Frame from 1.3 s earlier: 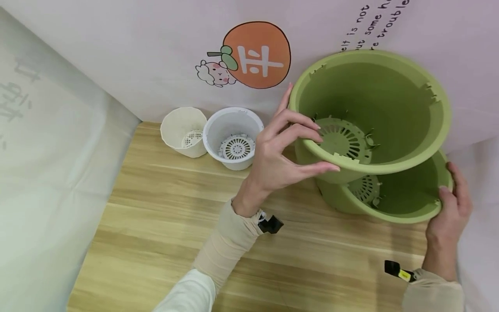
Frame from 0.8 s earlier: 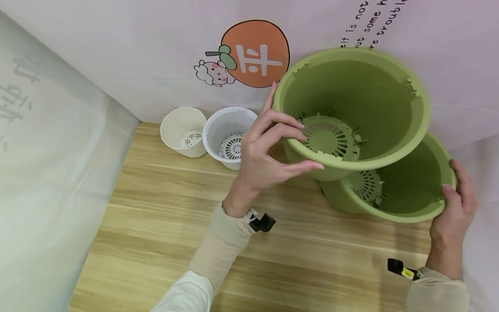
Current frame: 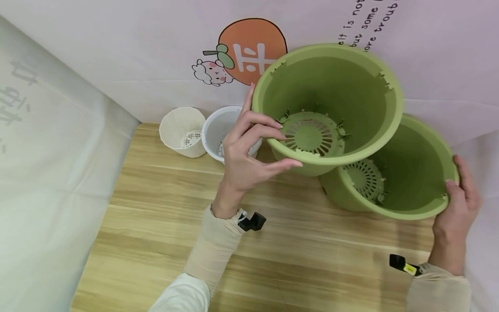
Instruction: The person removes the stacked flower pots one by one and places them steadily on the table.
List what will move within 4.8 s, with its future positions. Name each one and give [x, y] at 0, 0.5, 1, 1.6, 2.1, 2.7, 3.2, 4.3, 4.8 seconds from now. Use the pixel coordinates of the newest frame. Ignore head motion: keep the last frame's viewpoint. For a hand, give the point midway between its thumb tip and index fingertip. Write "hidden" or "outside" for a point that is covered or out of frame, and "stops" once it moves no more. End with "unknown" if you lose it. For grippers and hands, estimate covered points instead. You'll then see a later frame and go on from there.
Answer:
medium green plastic flower pot: [326, 109] [319, 110] [314, 114] [308, 122] [305, 125] [301, 131] [299, 135] [296, 143] [297, 144]
left hand: [298, 151] [291, 151] [288, 154] [288, 159] [288, 164] [287, 168] [286, 170] [286, 173] [288, 176]
right hand: [459, 170] [462, 170] [461, 170] [461, 171] [462, 180] [458, 181] [458, 181] [466, 184] [464, 179]

